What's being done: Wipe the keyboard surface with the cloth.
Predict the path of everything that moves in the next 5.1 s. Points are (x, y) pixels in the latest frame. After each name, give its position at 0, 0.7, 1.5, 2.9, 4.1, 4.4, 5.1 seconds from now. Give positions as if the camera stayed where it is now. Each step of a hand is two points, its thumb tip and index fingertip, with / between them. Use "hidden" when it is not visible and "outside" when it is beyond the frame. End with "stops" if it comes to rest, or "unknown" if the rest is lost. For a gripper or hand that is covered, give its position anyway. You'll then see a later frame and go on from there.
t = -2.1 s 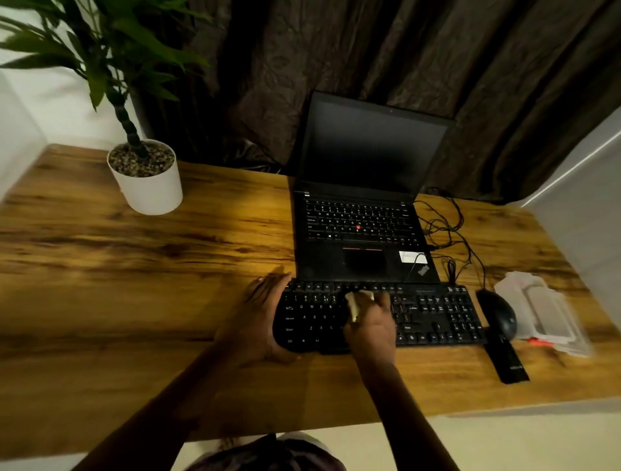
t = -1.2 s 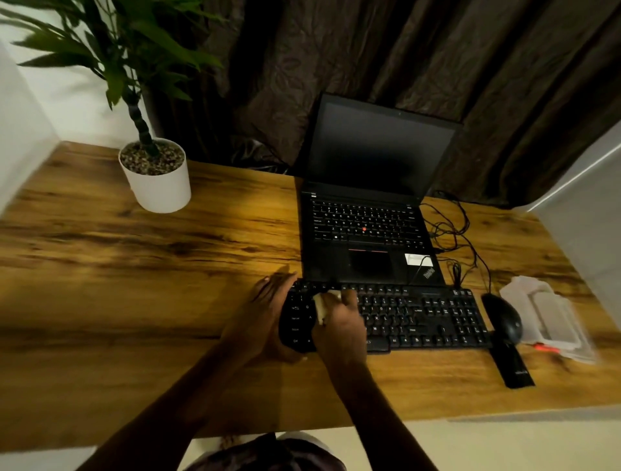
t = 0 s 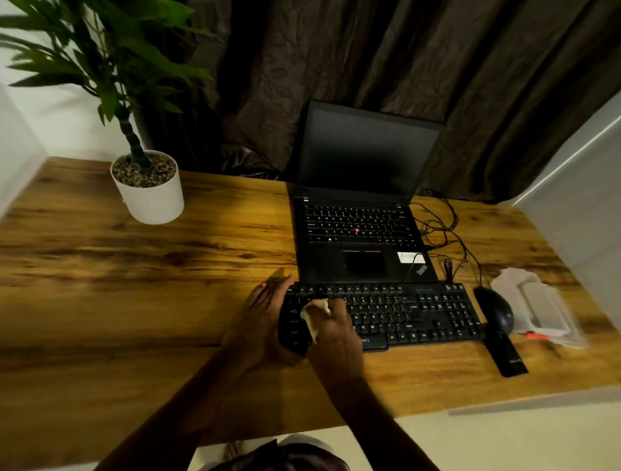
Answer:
pale yellow cloth: (313, 315) (319, 314) (339, 313) (404, 311) (375, 323) (382, 322) (327, 326)
left hand: (309, 349)/(289, 272) (311, 345)/(292, 273) (314, 360)/(292, 274) (312, 361)/(290, 277) (311, 362)/(291, 277) (312, 361)/(292, 275) (312, 346)/(291, 276)
right hand: (311, 328)/(307, 310) (316, 337)/(311, 314) (333, 341)/(335, 311) (398, 336)/(403, 309) (370, 358)/(375, 325) (376, 344)/(383, 315) (316, 347)/(321, 322)

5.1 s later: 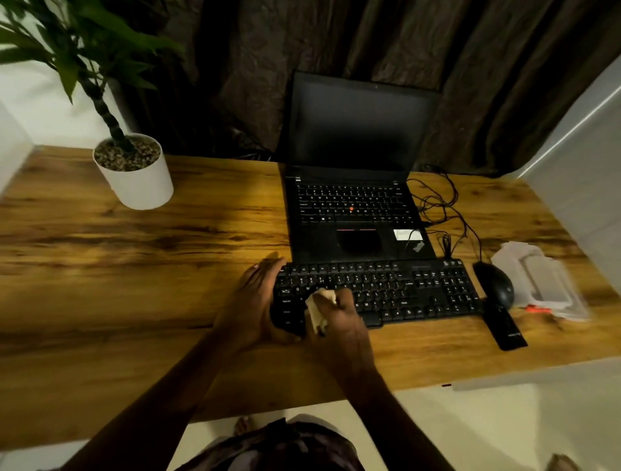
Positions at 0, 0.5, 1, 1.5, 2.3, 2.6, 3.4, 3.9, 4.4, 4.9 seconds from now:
pale yellow cloth: (319, 305) (306, 303) (289, 309) (315, 311) (337, 310) (322, 314) (354, 307) (358, 311) (376, 311) (401, 307)
left hand: (303, 324)/(281, 256) (297, 334)/(281, 259) (299, 329)/(280, 258) (295, 317)/(281, 258) (303, 337)/(289, 264) (301, 336)/(288, 264) (322, 331)/(300, 275) stops
right hand: (309, 326)/(313, 302) (302, 326)/(301, 304) (286, 329)/(283, 312) (313, 330)/(308, 311) (342, 339)/(329, 309) (323, 337)/(316, 307) (354, 325)/(347, 300) (361, 327)/(353, 301) (375, 334)/(369, 307) (399, 331)/(395, 306)

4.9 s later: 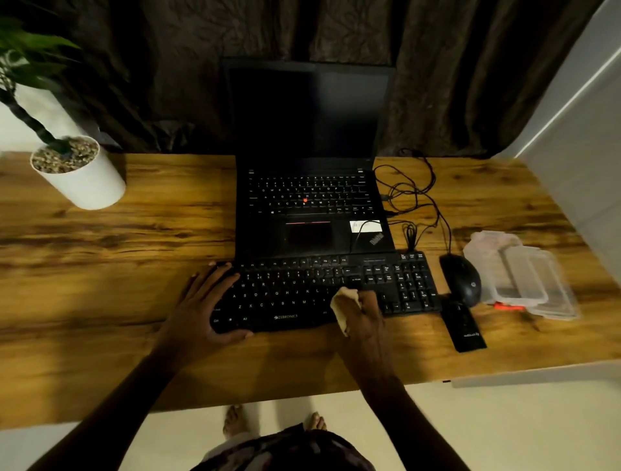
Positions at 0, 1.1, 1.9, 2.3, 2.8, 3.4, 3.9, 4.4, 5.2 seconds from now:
pale yellow cloth: (343, 305) (365, 310) (352, 318) (306, 327) (275, 327) (243, 322) (232, 288) (225, 278) (298, 280)
left hand: (251, 331)/(237, 272) (251, 330)/(236, 273) (249, 331)/(234, 271) (243, 331)/(217, 260) (244, 331)/(218, 260) (241, 330)/(218, 259) (240, 331)/(208, 256) (239, 331)/(202, 253) (244, 332)/(222, 260)
right hand: (340, 330)/(336, 303) (357, 338)/(354, 307) (342, 337)/(345, 305) (296, 356)/(295, 319) (265, 349)/(263, 319) (245, 345)/(232, 324) (235, 314)/(226, 292) (233, 297)/(218, 271) (301, 303)/(292, 280)

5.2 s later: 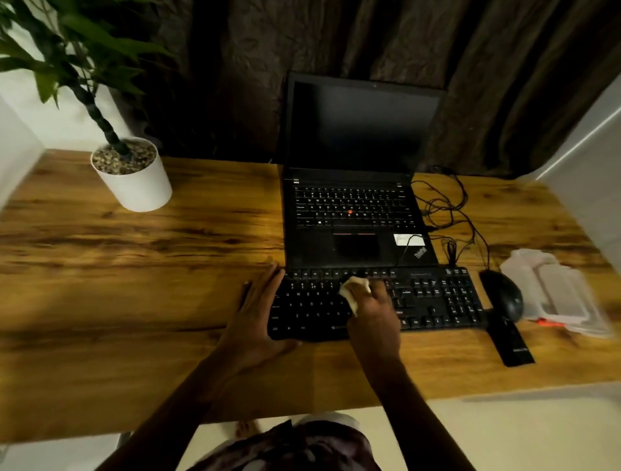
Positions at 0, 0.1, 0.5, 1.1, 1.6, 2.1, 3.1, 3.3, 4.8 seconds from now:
pale yellow cloth: (352, 290) (346, 293) (374, 288) (422, 289) (451, 279) (468, 271) (453, 275) (456, 291) (466, 299)
left hand: (305, 341)/(280, 269) (303, 342)/(288, 274) (373, 346)/(352, 299) (398, 335)/(361, 292) stops
right hand: (356, 314)/(347, 291) (353, 319)/(341, 293) (381, 311)/(367, 285) (426, 307)/(419, 284) (455, 301)/(451, 279) (466, 288)/(468, 268) (461, 294)/(451, 269) (459, 301)/(459, 286) (467, 311)/(463, 297)

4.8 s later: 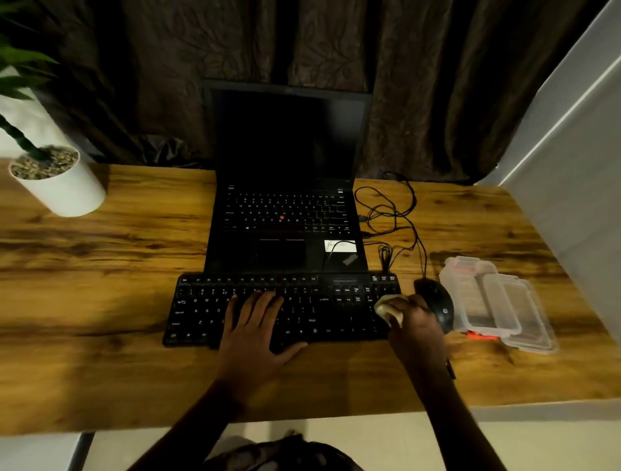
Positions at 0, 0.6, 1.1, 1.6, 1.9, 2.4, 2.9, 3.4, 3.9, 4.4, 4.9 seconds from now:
pale yellow cloth: (389, 308) (392, 302) (372, 296) (344, 295) (266, 294) (277, 299) (225, 299) (203, 300) (210, 291) (281, 301) (225, 302)
left hand: (305, 340)/(277, 301) (305, 340)/(277, 302) (303, 345)/(277, 306) (207, 361)/(184, 284) (207, 349)/(179, 284) (204, 345)/(180, 286) (206, 345)/(184, 288) (203, 348)/(185, 291) (200, 339)/(185, 291) (206, 348)/(181, 287) (203, 346)/(176, 282)
right hand: (389, 321)/(386, 306) (389, 311)/(389, 296) (369, 308)/(377, 294) (329, 323)/(329, 294) (255, 328)/(248, 294) (287, 334)/(267, 297) (233, 333)/(213, 299) (201, 339)/(188, 303) (206, 330)/(194, 293) (282, 342)/(272, 298) (228, 337)/(214, 306)

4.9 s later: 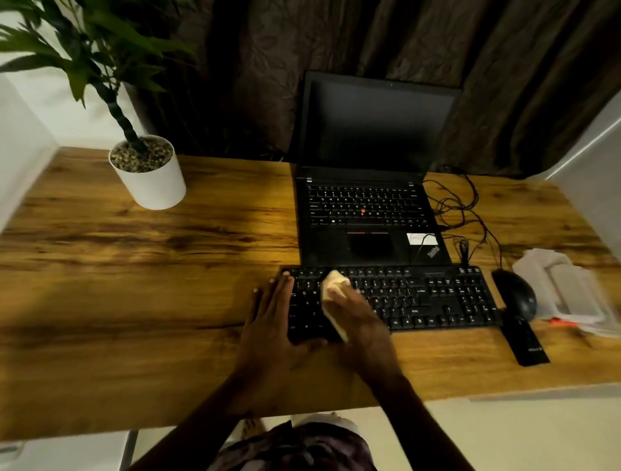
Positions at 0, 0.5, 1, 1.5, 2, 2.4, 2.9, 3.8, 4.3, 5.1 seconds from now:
pale yellow cloth: (334, 294) (323, 303) (409, 295) (474, 287) (473, 281) (451, 282) (399, 284) (364, 280) (349, 279) (332, 300)
left hand: (328, 337)/(287, 275) (324, 332)/(296, 282) (362, 342)/(338, 290) (374, 336)/(350, 295) (374, 337)/(352, 294) (376, 336)/(352, 295) (374, 337)/(341, 294) (337, 336)/(306, 287) (338, 336)/(305, 284) (330, 328)/(307, 277)
right hand: (338, 328)/(328, 298) (324, 343)/(311, 313) (400, 333)/(400, 298) (479, 316)/(476, 292) (487, 302)/(481, 283) (464, 304)/(450, 283) (406, 323)/(394, 291) (369, 311)/(357, 284) (353, 312)/(341, 285) (335, 315)/(328, 290)

